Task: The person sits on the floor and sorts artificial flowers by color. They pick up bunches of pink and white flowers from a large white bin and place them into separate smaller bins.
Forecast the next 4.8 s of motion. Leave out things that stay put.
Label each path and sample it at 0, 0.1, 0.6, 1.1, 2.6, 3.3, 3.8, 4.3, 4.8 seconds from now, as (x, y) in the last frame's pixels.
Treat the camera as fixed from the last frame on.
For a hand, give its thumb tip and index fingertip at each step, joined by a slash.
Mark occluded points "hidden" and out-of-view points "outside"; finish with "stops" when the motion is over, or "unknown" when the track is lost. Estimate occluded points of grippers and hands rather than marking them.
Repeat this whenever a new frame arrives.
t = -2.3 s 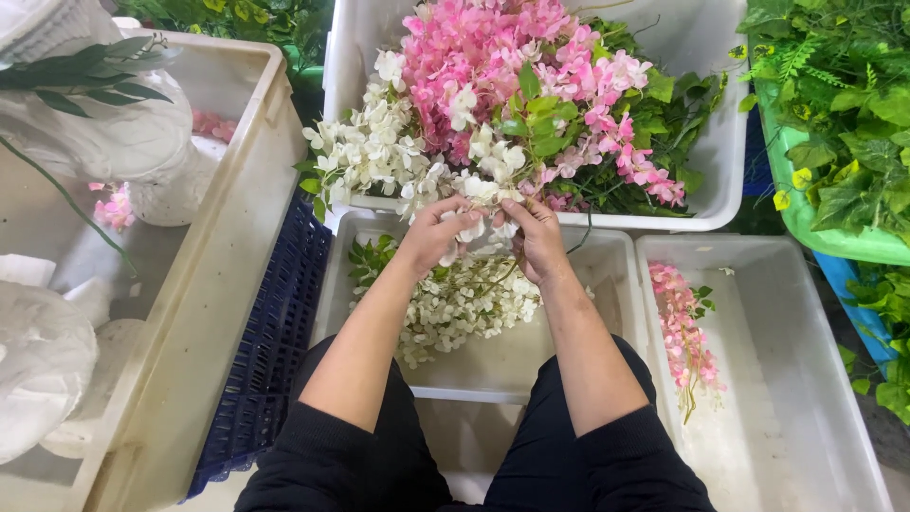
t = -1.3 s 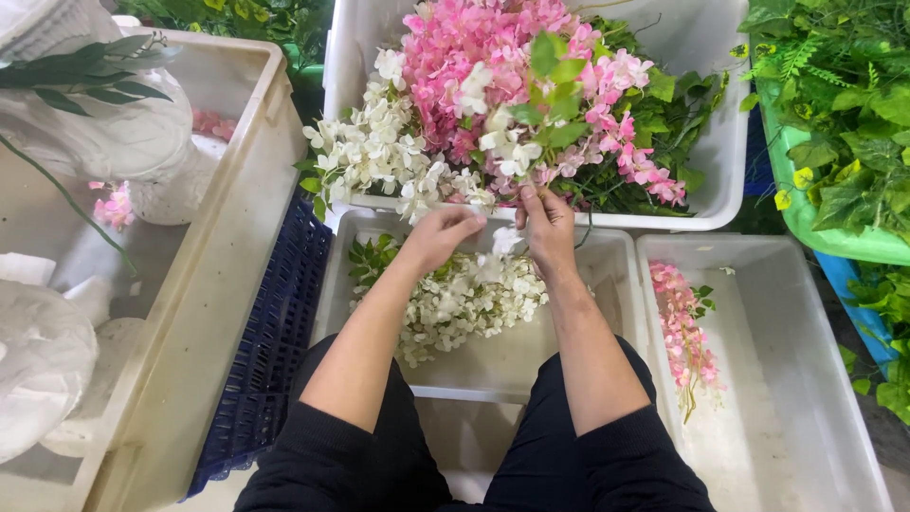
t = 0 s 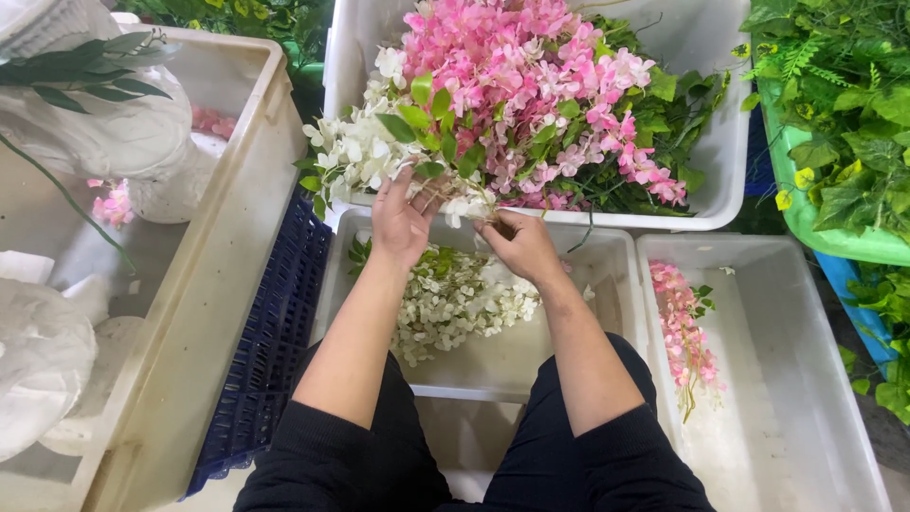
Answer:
white flower sprig with green leaves: (449, 178) (449, 181) (455, 188) (452, 193) (588, 251) (771, 317) (740, 340) (709, 316) (724, 321)
left hand: (409, 165)/(413, 160) (403, 167)/(406, 162) (395, 164)/(399, 158) (361, 155)/(371, 152) (535, 304)/(530, 224) (700, 277)/(709, 244) (711, 276)/(710, 264) (702, 274)/(694, 256) (712, 269)/(713, 256)
right hand: (477, 227)/(489, 239) (485, 230)/(495, 235) (497, 238)/(511, 241) (508, 236)/(515, 242) (633, 258)/(636, 281) (876, 351)/(869, 348) (815, 364)/(809, 350) (803, 308)/(824, 306) (757, 277)/(770, 266)

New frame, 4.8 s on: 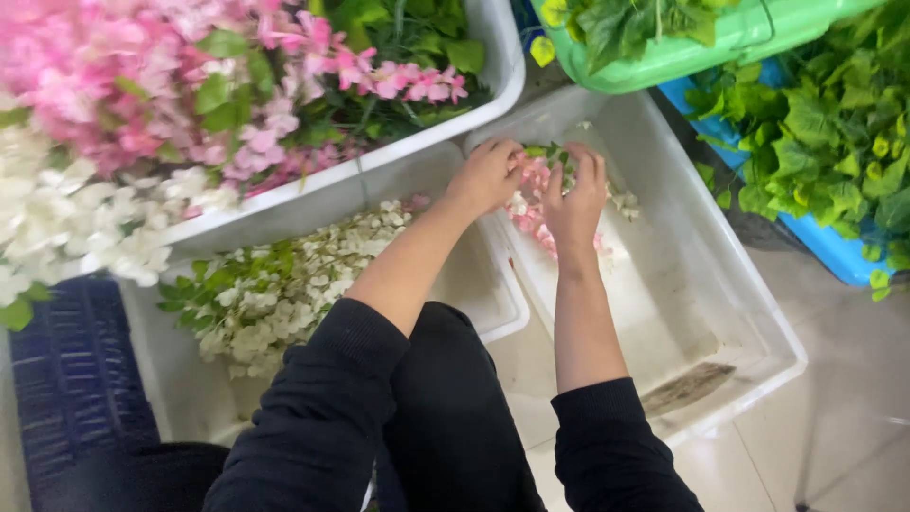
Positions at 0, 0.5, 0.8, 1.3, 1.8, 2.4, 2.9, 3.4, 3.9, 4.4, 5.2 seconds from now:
pink flower bunch with long stem: (121, 64) (121, 64) (121, 64) (121, 64) (121, 64) (121, 64) (121, 64) (121, 64) (121, 64) (121, 64) outside
left hand: (519, 168)/(519, 151) (349, 190)/(353, 177) (232, 210)/(224, 187) (256, 176)/(236, 144) (127, 242)/(66, 221) (119, 237)/(101, 221) (102, 134)/(47, 94) (140, 131)/(61, 89) (199, 176)/(197, 136) (106, 114)/(73, 103) (255, 120)/(234, 104)
right hand: (558, 163)/(566, 145) (371, 185)/(357, 174) (298, 155)/(304, 129) (305, 129)/(300, 117) (158, 243)/(139, 233) (151, 234)/(139, 224) (132, 184)/(123, 161) (142, 172)/(135, 158) (112, 122)/(109, 110) (208, 141)/(206, 109) outside

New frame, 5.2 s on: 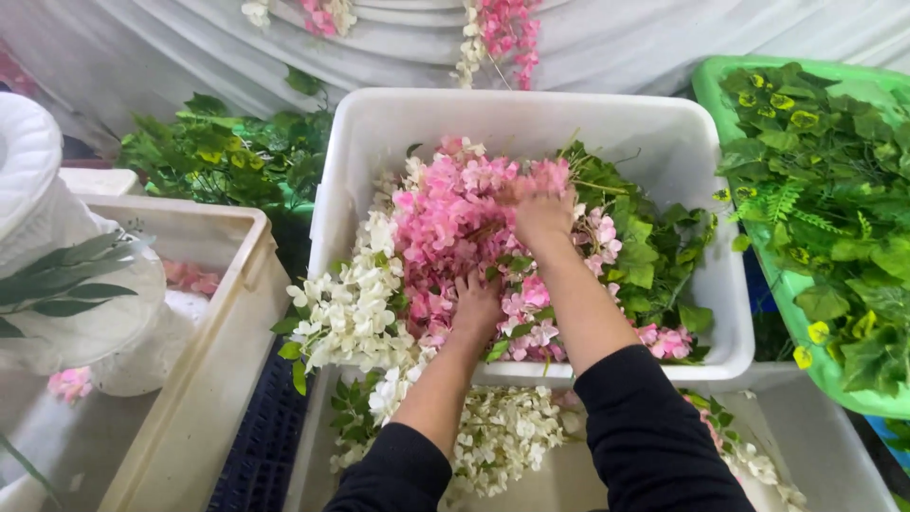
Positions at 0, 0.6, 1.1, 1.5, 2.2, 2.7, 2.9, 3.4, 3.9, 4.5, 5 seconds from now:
pink flower bunch with long stem: (505, 192) (520, 190) (529, 199) (532, 201) (569, 188) (520, 314) (527, 336) (511, 415) (502, 396) (512, 386) (525, 441)
left hand: (513, 301)/(500, 284) (510, 296)/(497, 281) (527, 221)/(512, 210) (492, 195)/(488, 184) (519, 245)/(523, 224) (532, 449)/(525, 439) (464, 430)/(468, 415) outside/(540, 449) (506, 445)/(504, 425) (523, 464)/(520, 416) (559, 510)/(572, 488)
right hand: (526, 213)/(526, 212) (545, 181)/(557, 173) (530, 244)/(528, 245) (523, 256)/(506, 246) (550, 269)/(524, 267) (505, 399)/(503, 396) (513, 431)/(514, 423) (539, 466)/(529, 455) (494, 453)/(504, 412) (517, 440)/(507, 429) (563, 418)/(539, 410)

